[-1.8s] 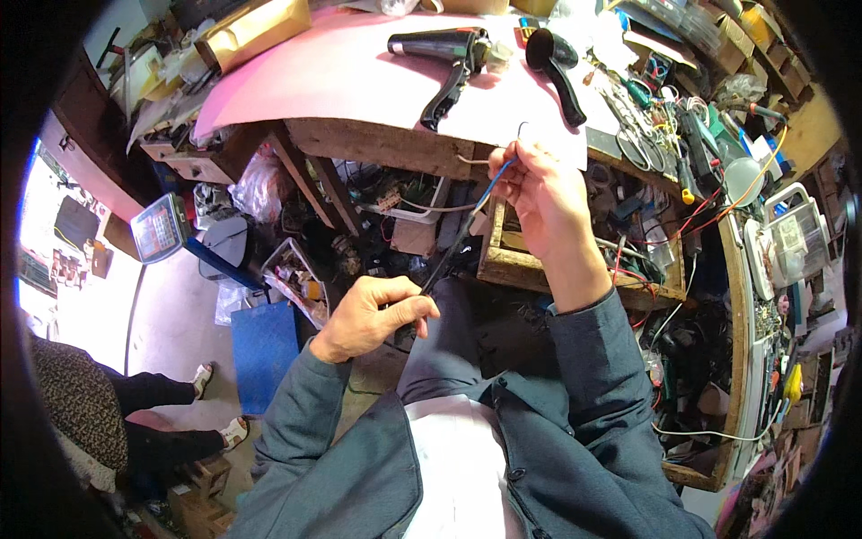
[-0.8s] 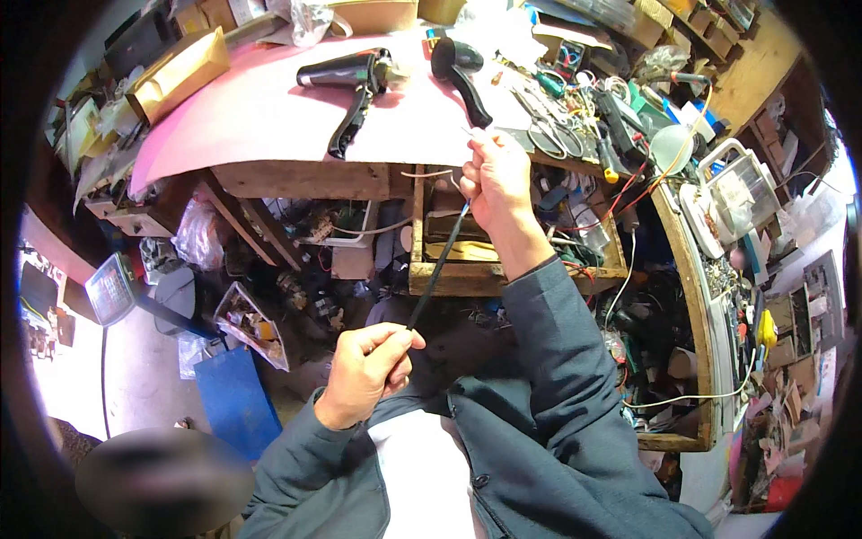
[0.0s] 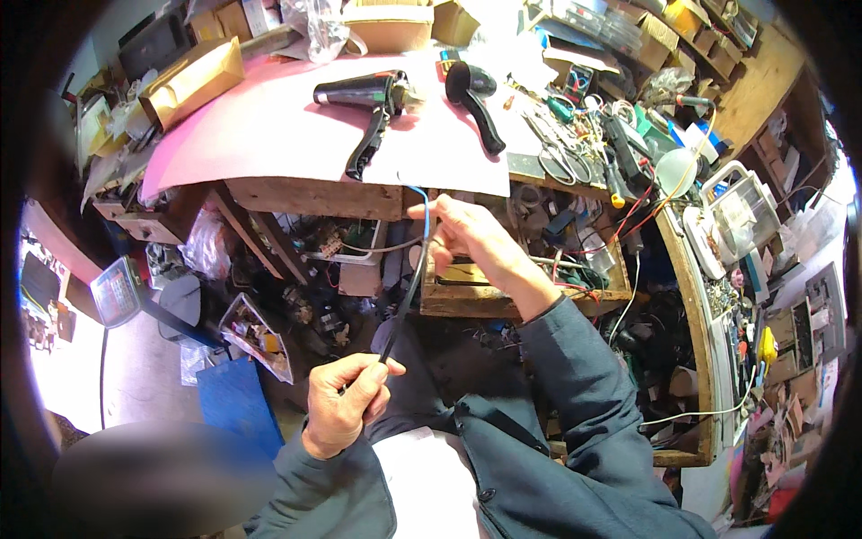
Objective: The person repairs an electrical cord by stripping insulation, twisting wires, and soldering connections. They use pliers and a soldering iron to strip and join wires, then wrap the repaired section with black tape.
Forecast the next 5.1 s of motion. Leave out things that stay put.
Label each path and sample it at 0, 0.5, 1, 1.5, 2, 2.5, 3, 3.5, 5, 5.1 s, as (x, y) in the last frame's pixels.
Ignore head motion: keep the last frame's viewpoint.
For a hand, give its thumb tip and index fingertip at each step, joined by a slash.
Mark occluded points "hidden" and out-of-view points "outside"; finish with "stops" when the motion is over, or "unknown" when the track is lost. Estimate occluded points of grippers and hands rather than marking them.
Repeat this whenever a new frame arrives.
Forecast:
black power cord with plug and blue and brown wire ends: (403, 313) (479, 332) (499, 307) (510, 312) (452, 302) (423, 297) (342, 295) (330, 340) (341, 317) (331, 323)
left hand: (378, 365)/(396, 373) (456, 372)/(467, 367) (477, 335)/(488, 366) (496, 343)/(501, 377) (404, 318)/(425, 340) (346, 300)/(381, 316) (269, 256)/(286, 298) (219, 260)/(239, 286) (349, 302)/(359, 314) (344, 308)/(354, 321)
right hand: (441, 202)/(422, 224) (470, 183)/(508, 188) (524, 134)/(519, 128) (528, 132)/(522, 125) (561, 124)/(566, 118) (546, 150)/(553, 151) (535, 154)/(532, 166) (462, 178)/(464, 201) (563, 157)/(564, 157) (570, 160)/(569, 160)

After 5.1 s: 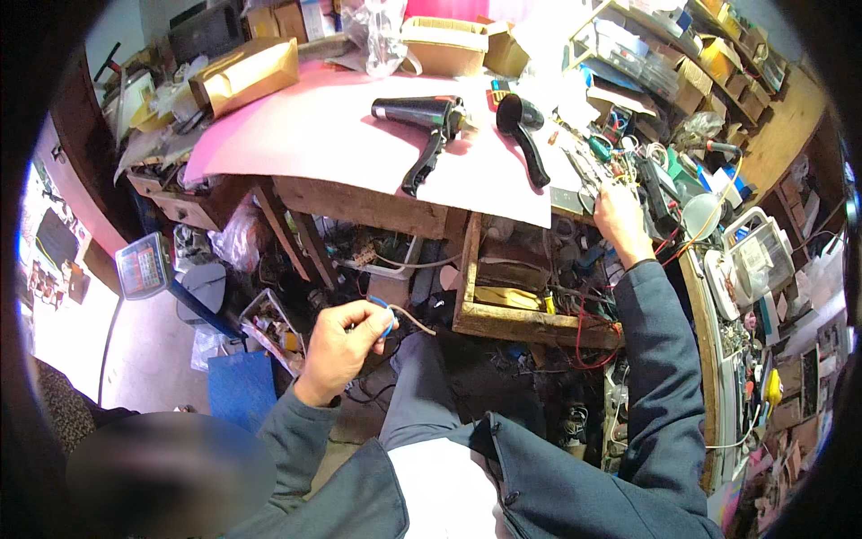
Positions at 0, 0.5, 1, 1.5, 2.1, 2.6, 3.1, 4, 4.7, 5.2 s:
black power cord with plug and blue and brown wire ends: (374, 326) (366, 338) (395, 326) (399, 331) (401, 348) (396, 353) (390, 370) (390, 362) (400, 381) (402, 363)
large metal scissors: (589, 175) (616, 176) (564, 224) (460, 324) (449, 356) (441, 359) (437, 362) (429, 367) (442, 358) (441, 366)
left hand: (390, 314)/(396, 327) (393, 328)/(392, 334) (411, 323)/(419, 320) (415, 335)/(422, 328) (404, 340)/(410, 348) (408, 347)/(410, 353) (399, 351)/(412, 357) (422, 360)/(409, 368) (406, 351)/(423, 351) (431, 359)/(422, 369)
right hand: (605, 198)/(605, 197) (628, 184)/(635, 176) (542, 243)/(571, 252) (455, 366)/(492, 335) (434, 387)/(465, 376) (439, 392)/(459, 380) (443, 382)/(458, 368) (431, 395)/(449, 384) (437, 383)/(455, 375) (447, 392)/(465, 381)

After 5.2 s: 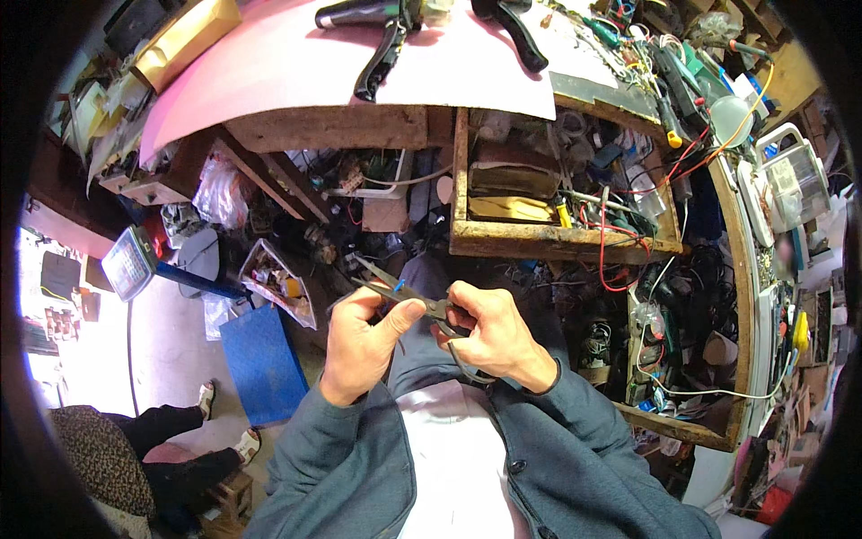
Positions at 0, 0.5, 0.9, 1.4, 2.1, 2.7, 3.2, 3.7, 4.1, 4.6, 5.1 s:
black power cord with plug and blue and brown wire ends: (384, 311) (373, 335) (367, 335) (342, 367) (334, 301) (331, 290) (338, 298) (349, 315) (350, 319) (355, 335) (344, 345)
large metal scissors: (431, 309) (420, 313) (410, 324) (443, 298) (414, 273) (415, 275) (399, 294) (398, 304) (399, 301) (403, 311) (387, 329)
left hand: (417, 302)/(411, 313) (355, 279)/(360, 334) (353, 290)/(354, 346) (310, 318)/(334, 366) (354, 292)/(354, 285) (349, 276)/(352, 265) (361, 281)/(355, 271) (346, 288)/(358, 282) (350, 288)/(364, 292) (340, 278)/(342, 319) (335, 296)/(348, 330)
right hand: (446, 334)/(466, 319) (419, 343)/(439, 327) (402, 367)/(419, 345) (407, 354)/(431, 343) (382, 332)/(407, 313) (393, 311)/(431, 297) (388, 332)/(429, 313) (416, 325)/(433, 314) (420, 324)/(435, 313) (398, 356)/(423, 340) (384, 383)/(390, 359)

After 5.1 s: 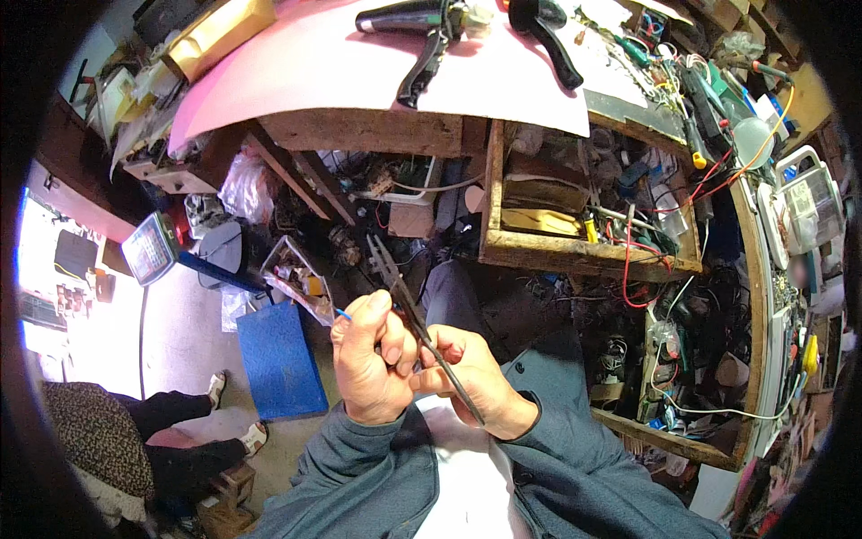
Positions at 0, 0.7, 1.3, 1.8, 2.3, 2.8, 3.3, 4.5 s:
black power cord with plug and blue and brown wire ends: (377, 345) (364, 334) (401, 322) (407, 303) (522, 215) (525, 229) (539, 242) (541, 254)
large metal scissors: (420, 331) (454, 303) (651, 84) (643, 95) stops
gray test probe with red lead: (630, 220) (630, 220) hidden hidden (639, 214) (632, 247) (615, 242) (595, 256)
gray test probe with black lead: hidden hidden hidden hidden hidden (624, 211) (619, 204) (584, 240)
left hand: (371, 296)/(381, 330) (354, 294)/(355, 325) (414, 325)/(433, 311) (414, 301)/(423, 300) (529, 211)/(534, 216) (540, 201)/(550, 202) (562, 214)/(565, 219) (561, 248)/(565, 263)
right hand: (412, 384)/(419, 361) (471, 326)/(489, 317) (643, 99)/(653, 105) (639, 165)/(635, 163) (646, 214)/(645, 211) (617, 230)/(637, 225) (595, 226)/(597, 219) (574, 247)/(580, 237)

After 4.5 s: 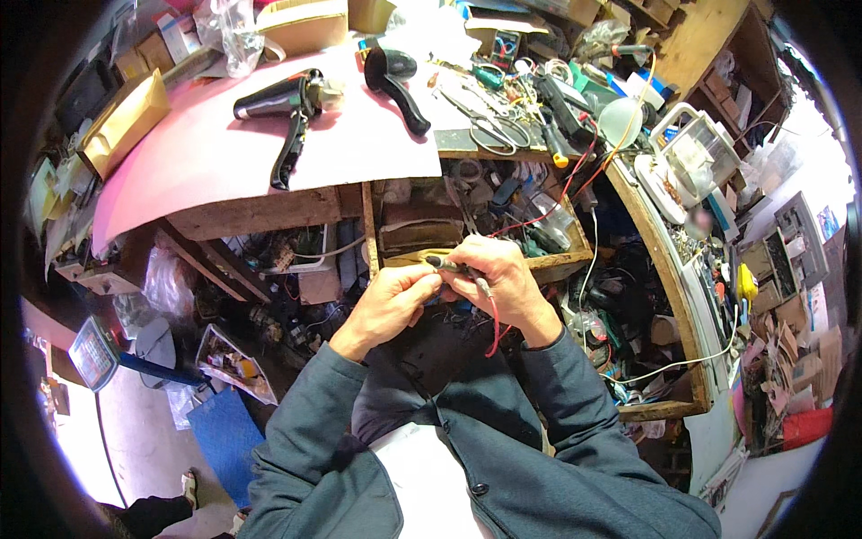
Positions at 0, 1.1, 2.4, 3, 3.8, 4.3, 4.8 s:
black power cord with plug and blue and brown wire ends: (423, 290) (412, 265) (399, 271) (400, 273) (394, 278) (410, 274) (416, 267)
gray test probe with red lead: (474, 278) (530, 252) (489, 339) (452, 337) (449, 321) (470, 328) (477, 323)
gray test probe with black lead: (455, 267) (531, 229) (458, 304) (432, 312) (434, 299) (465, 305) (468, 301)
left hand: (439, 280)/(448, 291) (414, 235)/(432, 248) (404, 225)/(421, 234) (407, 229)/(424, 241) (399, 235)/(416, 244) (409, 244)/(430, 249) (417, 261)/(429, 236)
right hand: (448, 276)/(451, 265) (514, 232)/(507, 235) (457, 318)/(458, 299) (423, 321)/(429, 299) (429, 301)/(434, 289) (450, 294)/(450, 283) (454, 296)/(457, 283)

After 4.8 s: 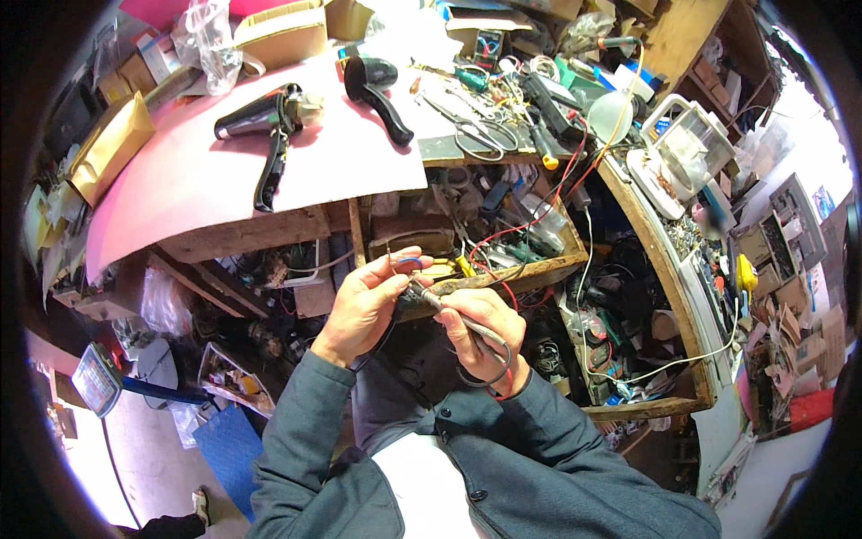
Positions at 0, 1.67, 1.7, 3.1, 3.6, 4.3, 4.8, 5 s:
gray test probe with red lead: (471, 337) (515, 290) (515, 288) (480, 287) (474, 294) (470, 281) (454, 228) (453, 227)
gray test probe with black lead: (461, 317) (456, 327) (458, 326) (462, 330) stops
left hand: (407, 278)/(418, 250) (411, 289)/(419, 255) (413, 289)/(421, 255) (416, 294)/(422, 262) stops
right hand: (446, 313)/(448, 299) (482, 284)/(488, 269) (484, 278)/(491, 262) (439, 295)/(436, 276) (432, 292)/(426, 277) (429, 284)/(422, 271) (413, 243)/(411, 237) (411, 245)/(409, 239)

